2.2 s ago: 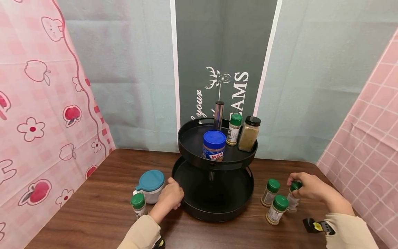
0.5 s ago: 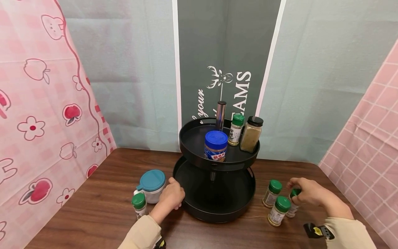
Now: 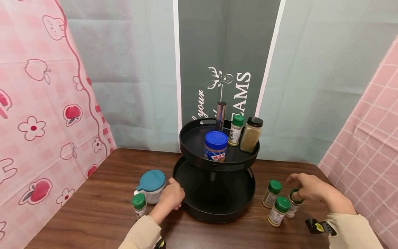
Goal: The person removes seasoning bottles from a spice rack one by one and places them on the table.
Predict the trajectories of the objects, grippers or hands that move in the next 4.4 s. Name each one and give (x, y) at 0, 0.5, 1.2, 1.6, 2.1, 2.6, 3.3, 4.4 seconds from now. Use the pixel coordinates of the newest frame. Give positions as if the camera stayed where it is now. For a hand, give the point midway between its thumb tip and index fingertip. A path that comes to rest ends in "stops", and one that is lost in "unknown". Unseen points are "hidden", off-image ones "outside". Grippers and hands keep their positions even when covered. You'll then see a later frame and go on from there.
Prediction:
square spice jar with black lid: (251, 135) (251, 135) (251, 135) (251, 135) (251, 135) (251, 135) (252, 135) (258, 127)
right hand: (297, 191) (294, 178) (276, 151) (270, 139) (267, 128) (259, 123) (256, 126) (263, 117)

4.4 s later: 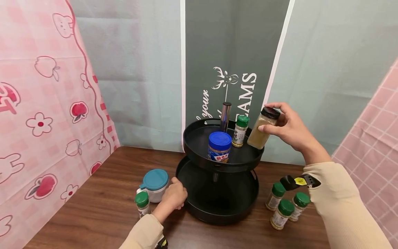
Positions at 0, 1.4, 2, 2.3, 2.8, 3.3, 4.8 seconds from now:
square spice jar with black lid: (263, 129) (284, 151) (298, 172) (305, 182) (320, 199) (321, 217) (308, 229)
right hand: (268, 118) (290, 144) (304, 165) (312, 177) (328, 193) (328, 210) (315, 226)

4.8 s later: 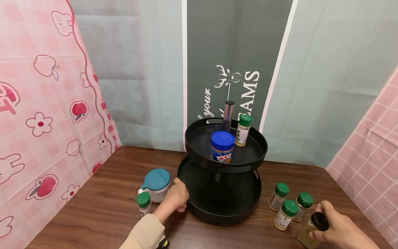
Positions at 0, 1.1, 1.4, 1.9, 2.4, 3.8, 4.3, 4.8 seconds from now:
right hand: (319, 227) (316, 225) (314, 225) (318, 209) (311, 189) (278, 140) (258, 127) (249, 123)

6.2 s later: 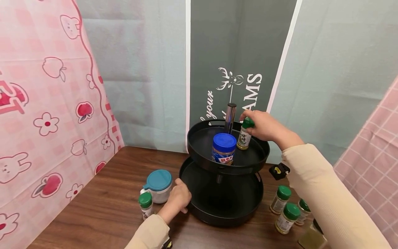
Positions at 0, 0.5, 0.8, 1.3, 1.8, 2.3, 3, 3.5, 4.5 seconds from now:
green-capped bottle with white label: (245, 133) (246, 134) (248, 134) (252, 128) (256, 129) (268, 131) (282, 146) (286, 155) (281, 191)
right hand: (248, 125) (250, 124) (252, 124) (258, 119) (261, 120) (276, 122) (292, 137) (296, 147) (287, 188)

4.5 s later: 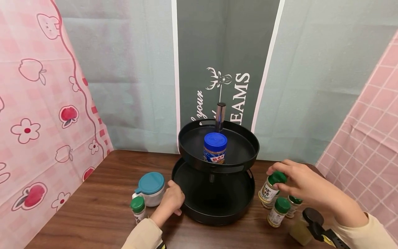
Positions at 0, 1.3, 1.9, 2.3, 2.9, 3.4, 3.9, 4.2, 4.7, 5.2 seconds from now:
green-capped bottle with white label: (271, 187) (262, 216) stops
right hand: (277, 184) (265, 215) (263, 215) (264, 213) (261, 193) (253, 168) (242, 153) (231, 146) (216, 143) (210, 146)

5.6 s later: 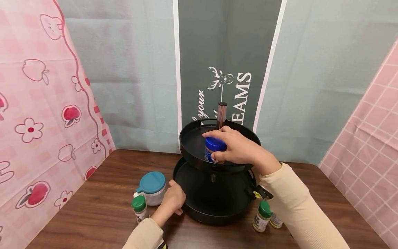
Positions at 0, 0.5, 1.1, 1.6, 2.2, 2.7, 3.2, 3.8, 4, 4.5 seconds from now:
blue-lidded peanut butter jar: (215, 149) (222, 145) (228, 143) (233, 145) (243, 148) (248, 162) (249, 185) (252, 202) (251, 210) (249, 224)
right hand: (212, 146) (220, 140) (226, 137) (231, 138) (240, 143) (247, 161) (247, 187) (251, 205) (251, 213) (250, 228)

